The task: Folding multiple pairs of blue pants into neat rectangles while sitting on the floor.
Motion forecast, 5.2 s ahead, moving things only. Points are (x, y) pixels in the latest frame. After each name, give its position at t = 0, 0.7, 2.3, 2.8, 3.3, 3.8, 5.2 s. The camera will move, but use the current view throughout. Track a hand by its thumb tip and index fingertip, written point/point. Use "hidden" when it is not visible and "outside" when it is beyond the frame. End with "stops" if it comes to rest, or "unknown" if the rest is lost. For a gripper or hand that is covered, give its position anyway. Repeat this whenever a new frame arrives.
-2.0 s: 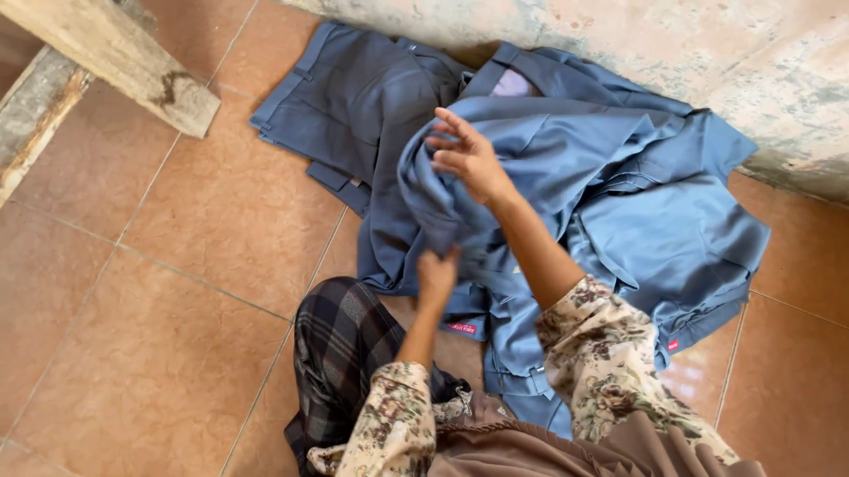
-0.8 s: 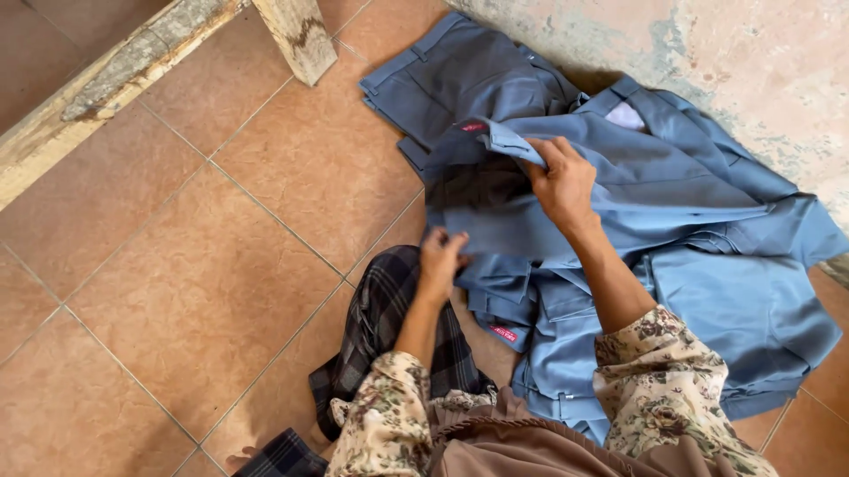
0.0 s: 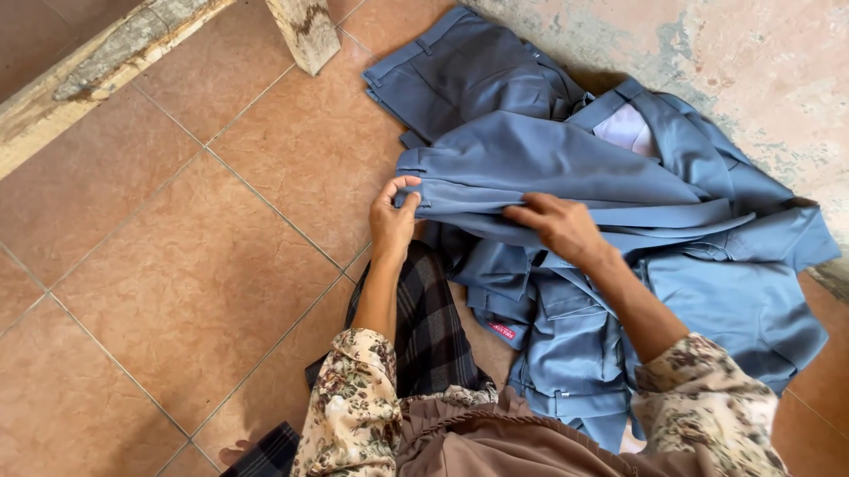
blue pants: (570, 179) (517, 188) (231, 328) (203, 344) (195, 375) (172, 386) (186, 373)
left hand: (416, 198)/(417, 182) (348, 187)/(348, 177) (187, 370)/(221, 370) (139, 380)/(143, 393) (65, 440)/(63, 462) outside (247, 367)/(217, 364)
right hand: (528, 210)/(508, 212) (554, 201)/(570, 198) (241, 366)/(246, 369) (314, 317)/(313, 313) (288, 296)/(284, 293) (287, 285)/(274, 270) (344, 258)/(354, 238)

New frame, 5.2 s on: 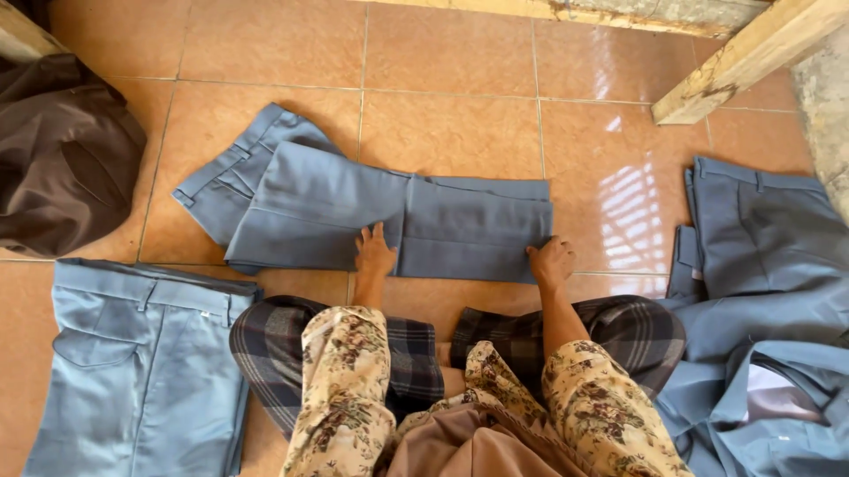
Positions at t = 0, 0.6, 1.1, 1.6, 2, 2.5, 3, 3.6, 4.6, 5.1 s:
blue pants: (358, 209) (356, 212) (347, 212) (349, 211) (348, 206) (357, 200) (355, 204) (352, 198) (350, 208) (418, 223)
left hand: (392, 248)/(377, 224) (395, 252)/(378, 228) (394, 255)/(377, 230) (393, 256)/(377, 230) (394, 255)/(377, 229) (385, 238)/(364, 219) (378, 255)/(361, 230) (382, 258)/(379, 251) (388, 263)/(378, 238) (468, 288)/(480, 248)
right hand: (528, 250)/(551, 245) (536, 236)/(541, 234) (510, 239)/(516, 237) (528, 254)/(551, 245) (519, 258)/(538, 253) (551, 182)/(560, 182) (546, 231)/(556, 231) (542, 227)/(550, 228) (523, 239)/(540, 235) (655, 221)/(658, 191)

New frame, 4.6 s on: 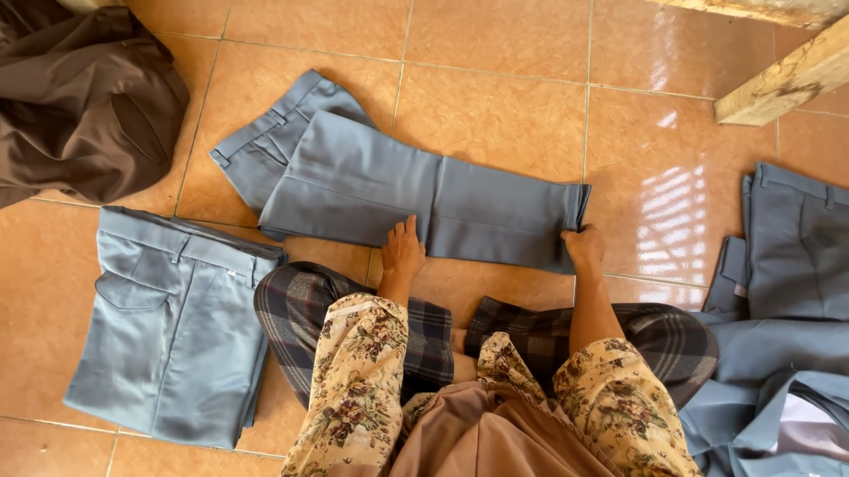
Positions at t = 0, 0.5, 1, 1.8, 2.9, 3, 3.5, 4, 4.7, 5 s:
blue pants: (387, 186) (455, 206) (448, 197) (444, 202) (484, 221) (480, 217) (467, 219) (412, 187) (477, 196) (473, 217)
left hand: (420, 244)/(412, 218) (499, 277)/(516, 238) (515, 236)/(516, 242) (446, 243)/(446, 228) (421, 234)/(409, 231) (421, 240)/(401, 234) (431, 240)/(407, 243) (473, 190)/(429, 171) (466, 250)/(441, 258) (474, 264)/(447, 259)
right hand: (561, 232)/(580, 230) (716, 228)/(723, 194) (583, 206)/(613, 179) (579, 261)/(600, 254) (472, 252)/(488, 228) (477, 266)/(499, 233) (478, 297)/(490, 245) (467, 274)/(474, 256) (485, 254)/(491, 258) (532, 228)/(535, 241)

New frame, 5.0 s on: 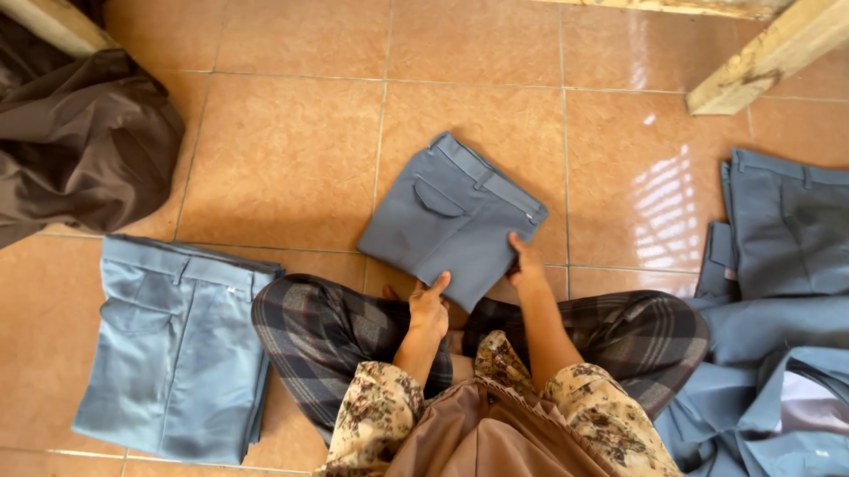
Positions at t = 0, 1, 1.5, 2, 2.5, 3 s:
blue pants: (454, 221) (77, 310) (142, 384) (141, 388) (114, 391) (114, 391)
left hand: (453, 268)/(428, 265) outside outside outside (122, 432)/(64, 436) (160, 336)/(106, 332)
right hand: (510, 227)/(517, 240) (125, 274)/(150, 220) (201, 348)/(189, 316) (201, 361)/(190, 328) (134, 406)/(103, 371) (179, 323)/(158, 283)

